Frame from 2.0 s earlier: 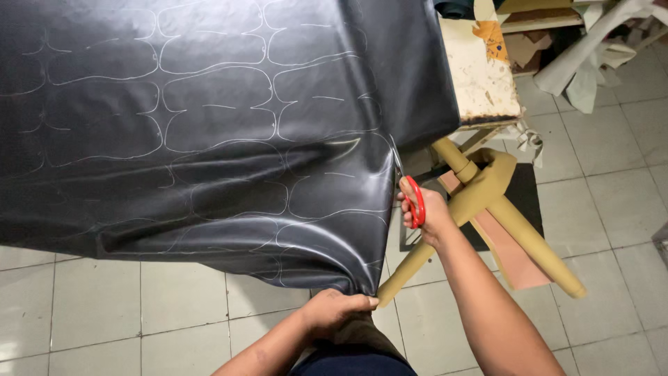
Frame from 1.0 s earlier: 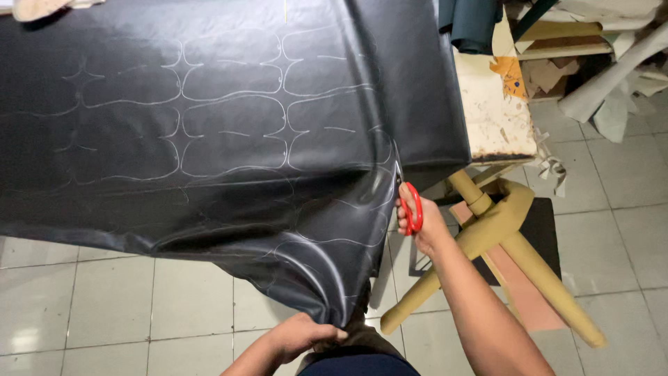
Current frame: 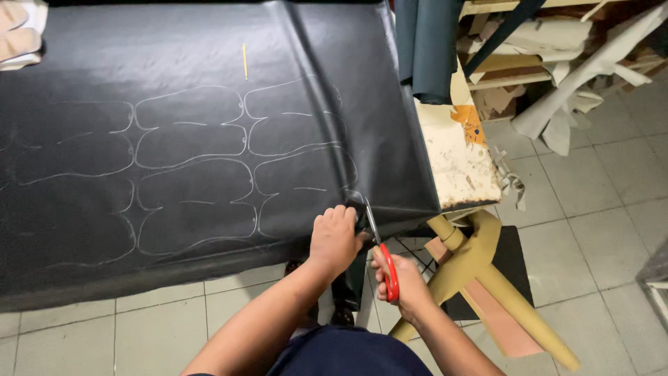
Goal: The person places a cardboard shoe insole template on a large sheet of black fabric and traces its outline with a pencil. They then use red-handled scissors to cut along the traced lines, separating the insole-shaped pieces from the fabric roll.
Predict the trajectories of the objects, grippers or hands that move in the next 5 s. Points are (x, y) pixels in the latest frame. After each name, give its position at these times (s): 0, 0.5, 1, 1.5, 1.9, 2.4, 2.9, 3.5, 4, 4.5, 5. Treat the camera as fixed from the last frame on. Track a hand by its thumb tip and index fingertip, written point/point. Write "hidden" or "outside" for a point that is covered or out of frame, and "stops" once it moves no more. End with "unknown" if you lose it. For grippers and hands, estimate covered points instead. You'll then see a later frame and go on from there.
red-handled scissors: (382, 254) (377, 242) (376, 242) (376, 238) (380, 228) (383, 219) (380, 216) (372, 207) (373, 208) (403, 177) (402, 164)
left hand: (363, 236)/(354, 218) (365, 238)/(361, 236) (351, 236)/(346, 236) (348, 244)/(342, 243) (348, 247)/(345, 245) (351, 253)/(349, 252) (349, 257)/(343, 255) (359, 194)/(349, 199) (359, 196)/(356, 194) (367, 180)/(357, 184) (368, 180)/(360, 185)
right hand: (379, 250)/(374, 265) (375, 243)/(372, 258) (374, 243)/(367, 254) (373, 236)/(366, 247) (377, 224)/(369, 236) (378, 219)/(374, 232) (377, 215)/(372, 228) (369, 207)/(366, 222) (370, 209)/(365, 223) (399, 182)/(408, 189) (400, 171)/(414, 177)

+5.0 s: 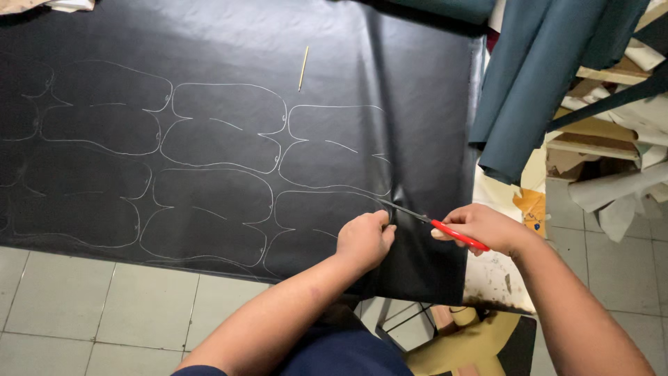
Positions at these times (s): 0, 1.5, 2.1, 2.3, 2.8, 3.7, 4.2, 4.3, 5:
red-handled scissors: (436, 223) (430, 216) (422, 209) (418, 205) (409, 195) (393, 185) (383, 186) (381, 186) (361, 188)
black fabric with traced insole outlines: (198, 211) (197, 212) (197, 211) (198, 209) (196, 209) (197, 211) (195, 210) (194, 211) (184, 213)
left hand: (394, 227)/(384, 228) (394, 228)/(385, 232) (397, 230)/(385, 235) (398, 232)/(386, 235) (396, 233)/(386, 237) (399, 240)/(388, 243) (396, 247)/(387, 247) (394, 249)/(385, 249) (383, 269)/(375, 268)
right hand: (432, 233)/(445, 242) (426, 227)/(442, 234) (419, 219)/(432, 226) (415, 215)/(427, 221) (407, 205)/(419, 210) (395, 194)/(407, 196) (382, 195)/(399, 198) (380, 195)/(397, 199) (366, 198)/(364, 201)

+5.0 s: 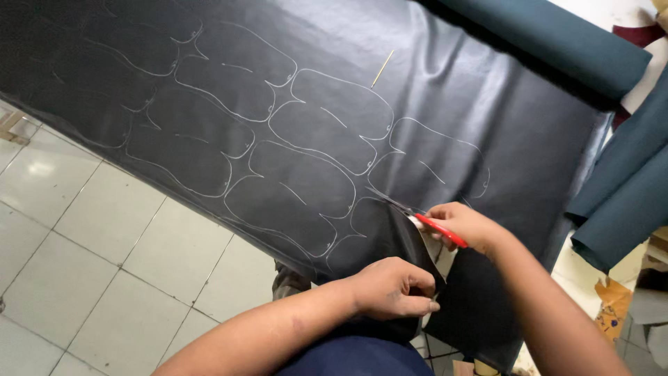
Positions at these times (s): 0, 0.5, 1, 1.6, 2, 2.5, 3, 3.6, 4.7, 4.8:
red-handled scissors: (422, 218) (431, 231) (425, 247) (406, 241) (402, 229) (389, 210) (391, 200) (384, 188) (342, 170) (329, 164)
black fabric with traced insole outlines: (261, 186) (253, 183) (247, 184) (242, 184) (242, 188) (237, 189) (237, 185) (242, 188) (238, 186) (235, 186)
left hand: (433, 309)/(423, 305) (384, 255)/(406, 227) (383, 256)/(389, 249) (381, 261)/(389, 258) (386, 260)/(395, 259) (391, 263)/(398, 256) (370, 218)/(365, 217) (374, 224)/(369, 220) (372, 233)/(372, 229) (374, 234)/(373, 231)
right hand: (425, 230)/(420, 232) (423, 239)/(438, 249) (419, 256)/(428, 264) (400, 246)/(410, 257) (397, 233)/(404, 246) (383, 211)/(392, 226) (385, 204)/(398, 217) (380, 193)/(393, 203) (334, 172)/(350, 186) (321, 165)/(337, 180)

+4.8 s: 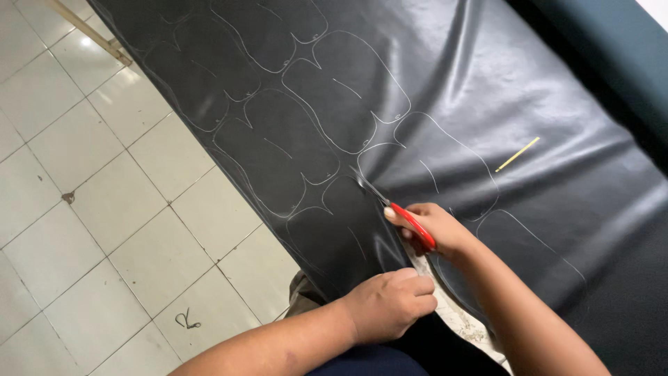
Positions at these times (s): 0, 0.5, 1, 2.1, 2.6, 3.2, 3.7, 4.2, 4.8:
red-handled scissors: (397, 210) (391, 200) (395, 215) (372, 197) (367, 185) (369, 184) (362, 163) (346, 139) (333, 130)
black fabric with traced insole outlines: (297, 204) (300, 197) (266, 160) (266, 155) (262, 154) (260, 145) (252, 140) (252, 142) (243, 126)
left hand: (419, 313)/(420, 311) (382, 249)/(393, 242) (361, 220)/(367, 220) (351, 235)/(352, 234) (335, 193)/(338, 195) (325, 175)/(322, 174) (325, 180)/(324, 179) (330, 180)/(328, 181) (307, 149)/(306, 149)
right hand: (388, 211)/(397, 227) (383, 203)/(393, 219) (387, 219)/(398, 234) (365, 196)/(372, 215) (359, 186)/(369, 205) (360, 184)/(371, 203) (355, 164)/(365, 183) (340, 142)/(352, 159) (325, 131)/(330, 150)

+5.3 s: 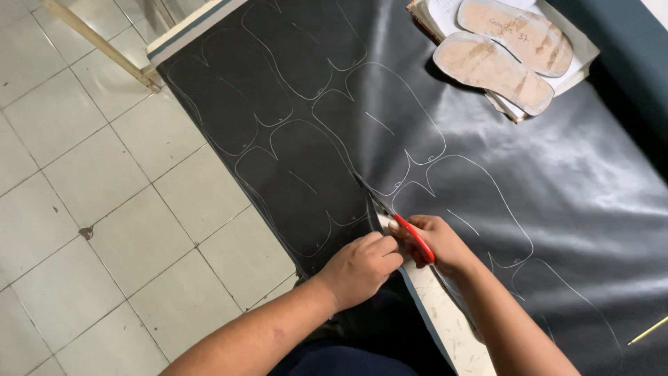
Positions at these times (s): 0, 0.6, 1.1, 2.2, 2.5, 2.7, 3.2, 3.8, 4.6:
red-handled scissors: (400, 220) (399, 224) (402, 239) (390, 205) (379, 186) (382, 189) (357, 164) (342, 150) (322, 129)
black fabric with traced insole outlines: (318, 225) (309, 202) (289, 188) (282, 170) (283, 168) (278, 169) (271, 163) (266, 149) (258, 136)
left hand: (393, 266)/(391, 269) (368, 233)/(370, 237) (356, 219)/(356, 221) (352, 207)/(347, 210) (351, 209)/(346, 212) (342, 190)/(339, 192) (341, 187)/(337, 190) (322, 168)/(323, 168) (318, 173)/(320, 166)
right hand: (392, 222)/(393, 234) (394, 227)/(394, 239) (395, 239)/(400, 257) (383, 207)/(391, 224) (374, 187)/(379, 204) (374, 191)/(386, 209) (349, 163)/(354, 184) (333, 148)/(341, 172) (311, 127)/(321, 151)

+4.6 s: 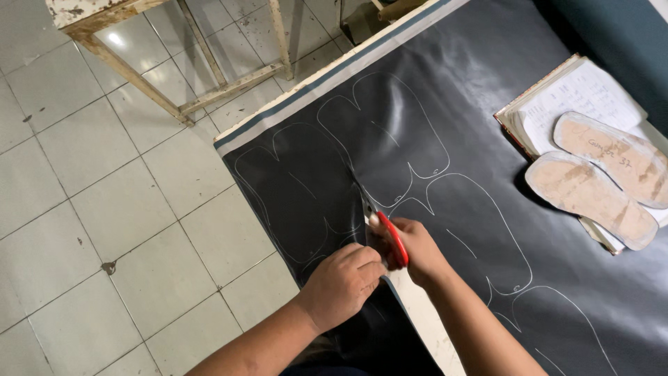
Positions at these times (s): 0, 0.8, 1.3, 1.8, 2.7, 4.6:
red-handled scissors: (381, 217) (374, 194) (375, 182) (367, 166) (338, 134) (326, 169)
black fabric with traced insole outlines: (318, 230) (315, 213) (311, 211) (308, 209) (303, 212) outside
left hand: (383, 279)/(386, 272) (367, 249)/(368, 246) (367, 253)/(367, 249) (367, 257)/(367, 255) (369, 281)/(368, 276) (610, 220)/(608, 228)
right hand: (371, 215)/(377, 239) (369, 195)/(373, 217) (372, 184)/(374, 205) (361, 168)/(366, 191) (330, 133)/(343, 154) outside

